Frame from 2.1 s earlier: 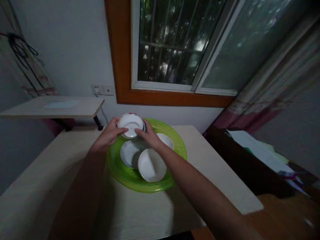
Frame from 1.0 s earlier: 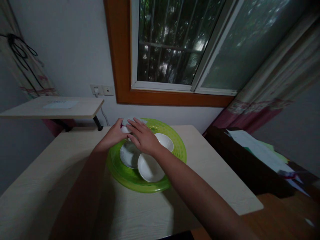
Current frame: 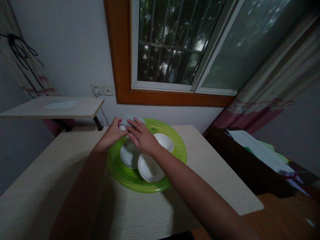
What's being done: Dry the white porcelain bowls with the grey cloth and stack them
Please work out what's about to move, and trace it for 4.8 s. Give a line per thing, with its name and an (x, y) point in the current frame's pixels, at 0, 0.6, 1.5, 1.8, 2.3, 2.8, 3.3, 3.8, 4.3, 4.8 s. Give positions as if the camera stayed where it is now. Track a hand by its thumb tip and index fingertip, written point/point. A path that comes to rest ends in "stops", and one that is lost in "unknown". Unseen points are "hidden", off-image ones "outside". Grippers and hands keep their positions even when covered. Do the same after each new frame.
white porcelain bowl with flower pattern: (125, 126) (130, 125) (128, 124) (130, 123) (132, 128) (127, 127) (128, 124) (126, 124) (129, 129) (129, 127)
grey cloth: (131, 121) (140, 129) (140, 127) (144, 127) (142, 125) (135, 122) (139, 127) (132, 121) (135, 127) (138, 131)
left hand: (129, 130)/(124, 121) (130, 130)/(124, 121) (128, 128)/(122, 119) (128, 127)/(122, 120) (131, 134)/(127, 122) (131, 132)/(125, 122) (129, 130)/(121, 120) (131, 131)/(123, 121) (133, 136)/(128, 126) (132, 133)/(125, 123)
right hand: (129, 136)/(124, 127) (138, 127)/(139, 118) (137, 128)/(138, 118) (135, 130)/(141, 117) (136, 132)/(138, 117) (137, 134)/(127, 123) (140, 127)/(138, 118) (134, 132)/(129, 122) (136, 130)/(132, 123) (141, 125)/(140, 119)

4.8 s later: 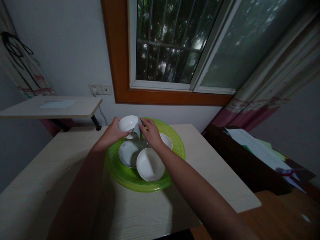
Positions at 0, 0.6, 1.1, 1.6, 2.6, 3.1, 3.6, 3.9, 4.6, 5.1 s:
grey cloth: (137, 130) (133, 128) (139, 129) (140, 126) (140, 130) (133, 125) (140, 124) (142, 126) (140, 123) (133, 122)
right hand: (140, 124)/(139, 118) (135, 129)/(129, 122) (141, 124)/(138, 118) (142, 124)/(137, 117) (141, 123)/(139, 116) (137, 131)/(127, 121) (136, 127)/(139, 114) (135, 128)/(140, 115) (136, 131)/(137, 116) (132, 134)/(129, 120)

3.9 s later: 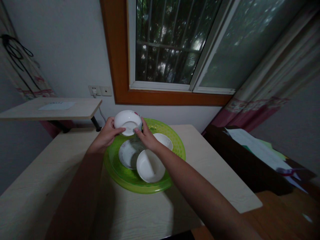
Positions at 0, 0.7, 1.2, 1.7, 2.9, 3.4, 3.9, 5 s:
grey cloth: (142, 127) (140, 124) (133, 123) (139, 125) (131, 122) (138, 125) (134, 122) (145, 126)
left hand: (126, 128)/(119, 121) (131, 134)/(126, 123) (132, 135)/(126, 125) (130, 134)/(124, 125) (131, 133)/(123, 124) (127, 129)/(119, 121) (130, 133)/(124, 125) (129, 130)/(122, 118)
right hand: (135, 129)/(140, 116) (136, 132)/(137, 117) (131, 135)/(129, 121) (137, 126)/(138, 118) (128, 135)/(124, 122) (134, 129)/(138, 117) (129, 134)/(130, 119) (134, 129)/(141, 116)

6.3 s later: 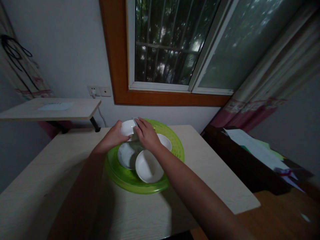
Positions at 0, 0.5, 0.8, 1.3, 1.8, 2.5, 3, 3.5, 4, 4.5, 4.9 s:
grey cloth: (136, 125) (131, 124) (136, 127) (142, 128) (142, 125) (132, 126) (139, 125) (129, 123) (138, 130) (132, 124) (134, 130)
left hand: (130, 136)/(125, 128) (130, 137)/(126, 129) (130, 135)/(124, 127) (126, 129)/(121, 121) (130, 134)/(124, 122) (131, 136)/(125, 128) (130, 136)/(124, 127) (131, 136)/(125, 128) (128, 131)/(120, 123) (131, 136)/(124, 127) (131, 135)/(123, 126)
right hand: (135, 127)/(134, 119) (129, 134)/(125, 125) (136, 127)/(133, 118) (133, 131)/(139, 117) (135, 130)/(140, 115) (129, 135)/(127, 122) (139, 125)/(138, 118) (129, 134)/(126, 125) (139, 125)/(137, 117) (130, 133)/(127, 122) (134, 127)/(133, 117)

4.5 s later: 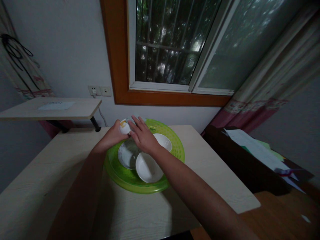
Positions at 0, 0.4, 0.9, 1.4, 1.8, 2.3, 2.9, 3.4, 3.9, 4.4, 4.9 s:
grey cloth: (133, 124) (134, 130) (134, 129) (131, 119) (138, 130) (133, 130) (137, 130) (132, 128) (136, 128) (135, 125) (134, 123)
left hand: (131, 135)/(125, 126) (131, 134)/(124, 126) (130, 132)/(122, 124) (129, 132)/(123, 123) (129, 131)/(122, 123) (131, 134)/(124, 125) (129, 130)/(122, 121) (130, 133)/(124, 123) (130, 131)/(125, 120) (126, 133)/(128, 122) (123, 131)/(125, 124)
right hand: (131, 133)/(127, 122) (134, 127)/(134, 117) (133, 130)/(133, 117) (127, 135)/(123, 123) (138, 125)/(138, 115) (134, 130)/(133, 118) (137, 125)/(137, 115) (133, 131)/(132, 118) (134, 129)/(133, 116) (140, 122)/(141, 114) (140, 123)/(139, 117)

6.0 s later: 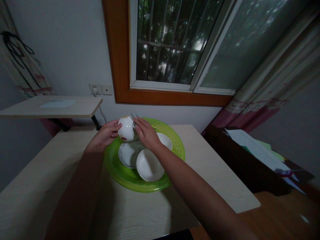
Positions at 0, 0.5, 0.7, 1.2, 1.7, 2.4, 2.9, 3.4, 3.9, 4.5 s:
grey cloth: (134, 121) (132, 116) (135, 120) (134, 120) (133, 120) (129, 122) (127, 125) (130, 130) (140, 131) (144, 128)
left hand: (124, 126)/(126, 123) (118, 122)/(117, 120) (117, 122)/(116, 121) (119, 122)/(119, 120) (120, 123)/(119, 122) (121, 123)/(118, 121) (120, 123)/(118, 122) (124, 126)/(125, 123) (125, 128)/(126, 123) (125, 129)/(126, 122)
right hand: (135, 127)/(131, 118) (131, 132)/(127, 122) (135, 127)/(131, 123) (134, 128)/(131, 121) (133, 130)/(130, 121) (130, 135)/(123, 127) (131, 138)/(123, 135) (132, 131)/(128, 122) (141, 124)/(138, 122) (142, 121)/(143, 116)

